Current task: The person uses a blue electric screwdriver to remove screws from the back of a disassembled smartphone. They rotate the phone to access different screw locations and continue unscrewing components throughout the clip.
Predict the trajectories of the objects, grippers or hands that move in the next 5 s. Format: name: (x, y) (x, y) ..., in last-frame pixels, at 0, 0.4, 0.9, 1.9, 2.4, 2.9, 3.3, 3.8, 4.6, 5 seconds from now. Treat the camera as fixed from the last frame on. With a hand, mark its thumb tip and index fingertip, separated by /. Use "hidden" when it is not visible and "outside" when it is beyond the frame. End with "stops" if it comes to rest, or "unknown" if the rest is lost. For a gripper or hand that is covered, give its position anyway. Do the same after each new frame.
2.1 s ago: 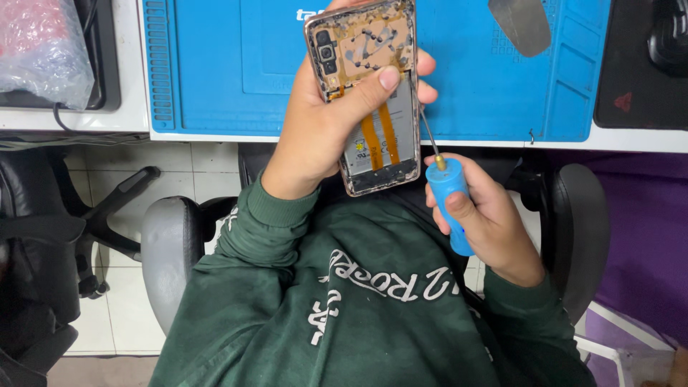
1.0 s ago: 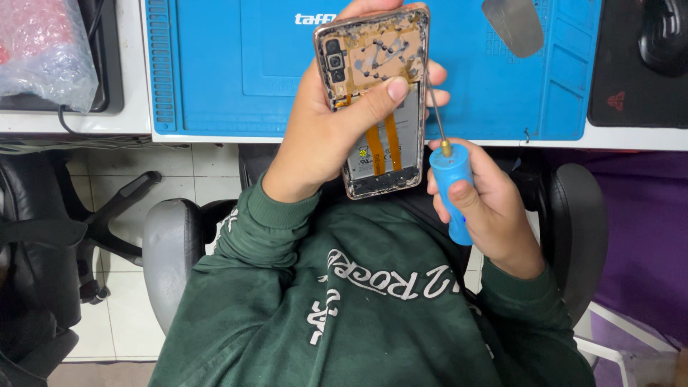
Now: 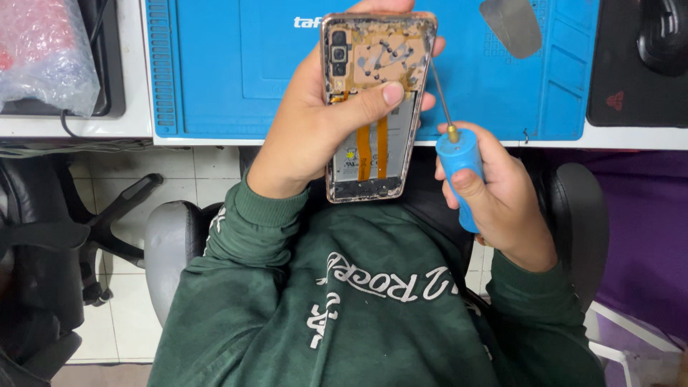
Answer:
opened smartphone: (372, 110) (369, 104) (368, 103) (398, 65) (399, 74) stops
blue electric screwdriver: (461, 172) (455, 177) (455, 176) (486, 164) (474, 155) (465, 172) (456, 168) (463, 169) (459, 160) (462, 168)
left hand: (400, 89)/(397, 12) (395, 83)/(399, 25) (393, 81)/(396, 21) (406, 32)/(377, 2) (386, 40)/outside (377, 107)/(394, 94) (359, 84)/(377, 83) (387, 114)/(413, 96) (373, 74)/(384, 65) (380, 116)/(392, 91)
right hand: (456, 170)/(441, 133) (451, 175)/(435, 137) (452, 173)/(436, 135) (481, 154)/(463, 122) (460, 153)/(451, 118) (445, 186)/(431, 144) (441, 184)/(428, 142) (445, 184)/(430, 143) (439, 175)/(429, 133) (447, 182)/(429, 135)

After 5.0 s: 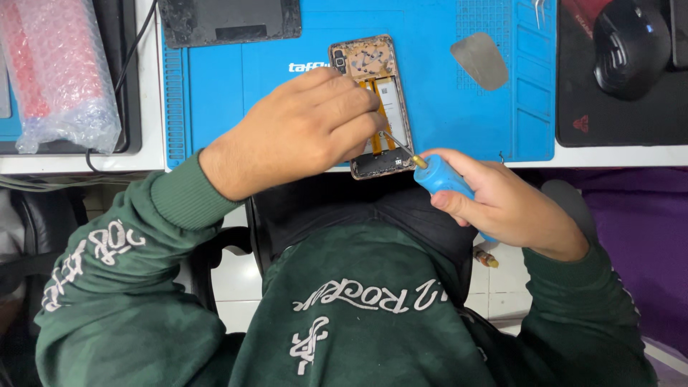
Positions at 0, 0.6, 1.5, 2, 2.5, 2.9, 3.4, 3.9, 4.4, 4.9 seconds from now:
opened smartphone: (376, 106) (376, 106) (376, 106) (376, 106) (376, 106) (376, 106) (376, 106) (361, 106) (292, 50) (258, 33)
blue electric screwdriver: (446, 185) (469, 185) (460, 179) (451, 177) (465, 180) (464, 181) (465, 185) (459, 185) (488, 166) (413, 154)
left hand: (363, 141)/(369, 119) (295, 68)/(310, 51) (359, 120)/(359, 106) (345, 94)/(349, 71) (321, 16)/(310, 20) (339, 13)/(329, 13) unknown
right hand: (432, 198)/(415, 157) (452, 190)/(438, 159) (444, 200)/(431, 162) (439, 198)/(429, 162) (465, 160)/(436, 148) (459, 162)/(434, 149) (470, 152)/(434, 144) (455, 156)/(426, 132) (505, 150)/(467, 110) (402, 140)/(387, 133)

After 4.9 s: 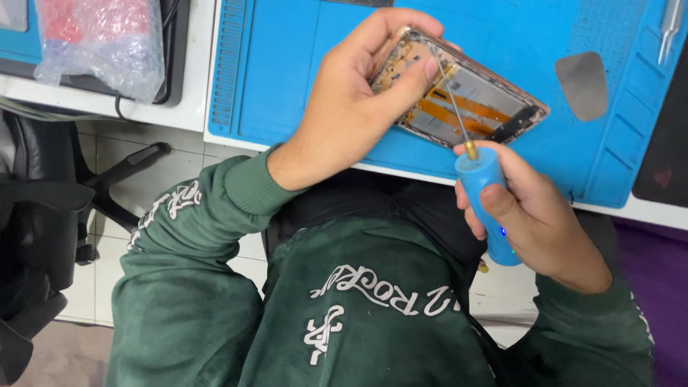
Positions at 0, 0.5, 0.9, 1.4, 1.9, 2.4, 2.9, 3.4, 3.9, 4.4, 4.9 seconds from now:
opened smartphone: (454, 95) (457, 67) (463, 80) (463, 92) (458, 93) (456, 103) (452, 101) (451, 98) (453, 101) (445, 100) (454, 101)
blue electric screwdriver: (486, 196) (496, 182) (511, 193) (517, 193) (524, 190) (515, 166) (519, 160) (540, 135) (548, 137) (533, 140) (536, 136)
left hand: (431, 68)/(430, 43) (429, 56)/(427, 32) (427, 59)/(425, 38) (425, 63)/(425, 40) (422, 62)/(421, 41) (428, 73)/(431, 50) (434, 71)/(434, 51) (434, 63)/(436, 51) (438, 69)/(438, 56) (434, 65)/(433, 54) (439, 69)/(439, 51)
right hand: (485, 185)/(455, 157) (490, 179)/(483, 142) (505, 193)/(503, 155) (510, 198)/(510, 159) (511, 200)/(525, 164) (501, 187)/(520, 142) (501, 188)/(524, 136) (504, 175)/(549, 97) (507, 174)/(560, 96) (498, 175)/(546, 104) (502, 174)/(548, 101)

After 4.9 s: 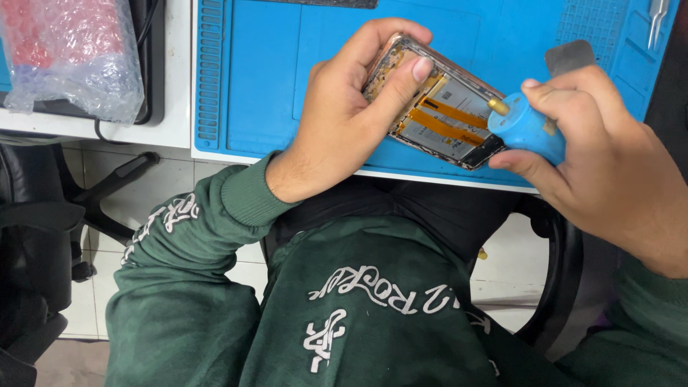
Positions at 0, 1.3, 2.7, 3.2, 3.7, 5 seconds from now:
opened smartphone: (439, 103) (438, 104) (433, 129) (419, 160) (423, 159) (388, 195)
blue electric screwdriver: (526, 128) (535, 131) (541, 135) (552, 166) (538, 172) (577, 168)
left hand: (423, 68)/(422, 48) (431, 76)/(421, 47) (437, 95)/(434, 63) (446, 115)/(438, 94) (446, 111)/(434, 95) (447, 156)/(421, 145)
right hand: (494, 168)/(537, 92) (498, 169)/(544, 98) (506, 179)/(552, 97) (512, 201)/(572, 138) (502, 208)/(557, 139) (550, 209)/(578, 136)

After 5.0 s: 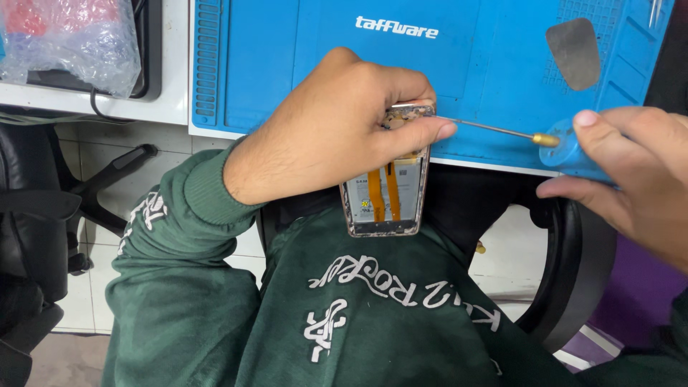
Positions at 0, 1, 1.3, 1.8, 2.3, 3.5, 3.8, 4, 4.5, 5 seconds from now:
opened smartphone: (389, 172) (393, 171) (393, 179) (408, 166) (440, 109) (348, 91) stops
blue electric screwdriver: (575, 151) (551, 151) (562, 151) (494, 119) (536, 121) (470, 238) (469, 238) (468, 237) (469, 233) (468, 230)
left hand: (449, 130)/(423, 123) (452, 139)/(432, 120) (440, 144)/(425, 87) (446, 120)/(443, 79) (406, 47)/outside (439, 132)/(444, 47) (445, 132)/(451, 55) (445, 133)/(452, 56) (442, 131)/(450, 59) (439, 129)/(444, 56)
right hand: (548, 194)/(576, 118) (518, 195)/(556, 121) (517, 185)/(563, 105) (450, 131)/(472, 63) (533, 96)/(554, 43) (482, 244)/(443, 201) (482, 243)/(442, 199) (482, 244)/(442, 197) (481, 238)/(447, 191) (477, 236)/(445, 190)

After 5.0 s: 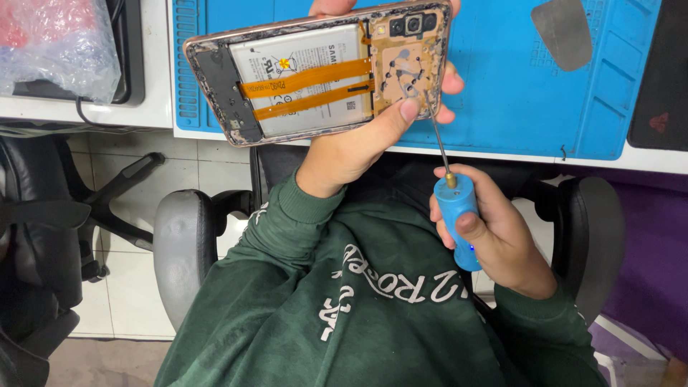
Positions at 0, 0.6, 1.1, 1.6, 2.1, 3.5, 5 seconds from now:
opened smartphone: (323, 74) (320, 76) (327, 78) (326, 78) (330, 81) (332, 82) (350, 88)
left hand: (414, 106)/(413, 31) (416, 104)/(416, 32) (414, 119)/(415, 26) (421, 111)/(424, 40) (423, 114)/(425, 39) (426, 118)/(433, 52) (434, 134)/(441, 57)

